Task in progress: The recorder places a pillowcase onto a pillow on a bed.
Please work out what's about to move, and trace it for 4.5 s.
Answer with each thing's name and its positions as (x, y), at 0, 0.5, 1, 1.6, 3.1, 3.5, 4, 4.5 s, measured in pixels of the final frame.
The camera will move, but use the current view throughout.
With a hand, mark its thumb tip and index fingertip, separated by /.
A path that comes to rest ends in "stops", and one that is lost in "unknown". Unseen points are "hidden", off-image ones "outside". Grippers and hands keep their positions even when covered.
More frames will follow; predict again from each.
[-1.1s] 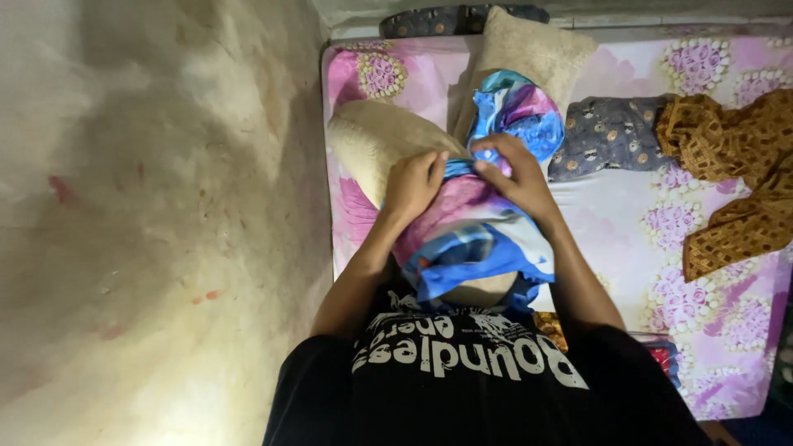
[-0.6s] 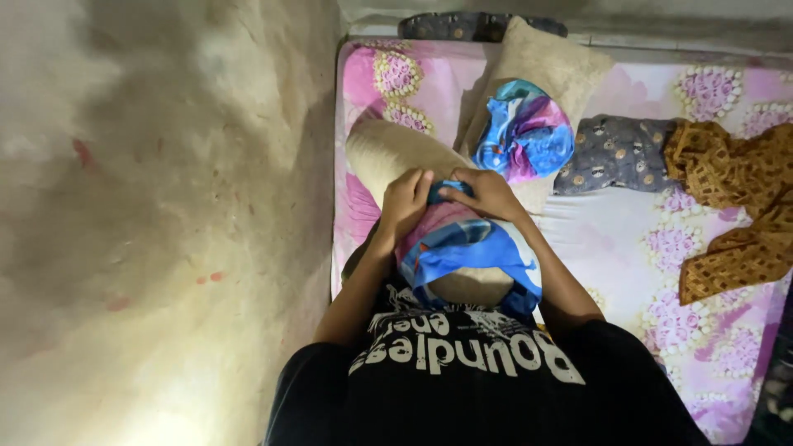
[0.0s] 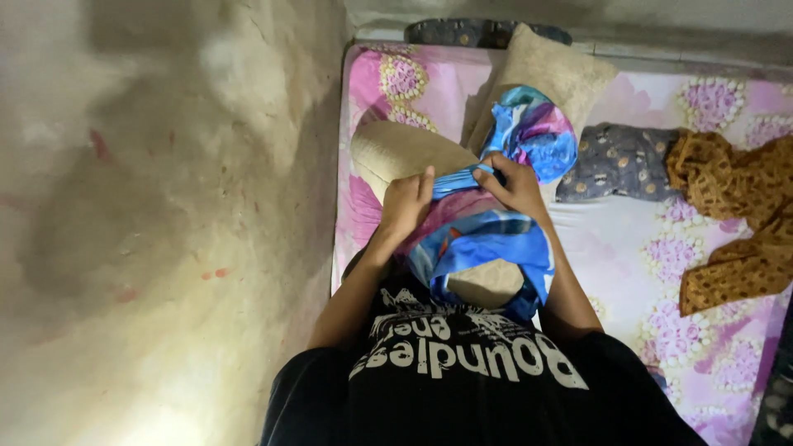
blue patterned bolster cover: (477, 232) (461, 230) (468, 229) (466, 231) (478, 204) (458, 176) (481, 161) (538, 133)
long beige bolster: (411, 171) (414, 170) (413, 171) (427, 180) (434, 78) stops
left hand: (429, 167)/(427, 186) (436, 174)/(426, 178) (425, 171)/(418, 190) (451, 198)/(432, 190) (489, 151)/(470, 148) (452, 130)/(446, 142) (447, 140)/(430, 144) (516, 151)/(513, 134)
right hand: (476, 170)/(482, 170) (452, 212)/(454, 189) (462, 197)/(465, 173) (474, 206)/(468, 175) (492, 152)/(493, 131) (487, 155)/(486, 134) (518, 152)/(524, 131) (567, 137)/(568, 122)

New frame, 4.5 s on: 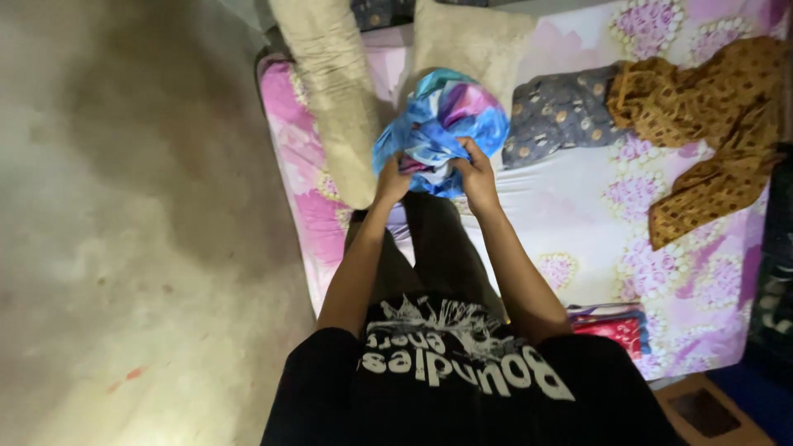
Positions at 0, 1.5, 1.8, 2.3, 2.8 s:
blue patterned bolster cover: (428, 151) (440, 109) (435, 129) (437, 153) (448, 145)
blue, pink and teal pillowcase: (462, 105) (462, 105) (462, 105) (452, 118) (460, 100)
beige rectangular pillow: (468, 59) (468, 59) (468, 59) (446, 90) (463, 61)
left hand: (417, 166)/(408, 148) (458, 88)/(420, 84) (425, 106)/(390, 99) (422, 118)/(392, 103) (424, 117)/(399, 109)
right hand: (450, 163)/(446, 146) (468, 108)/(469, 108) (470, 120)/(507, 112) (471, 131)/(498, 123) (489, 120)/(504, 112)

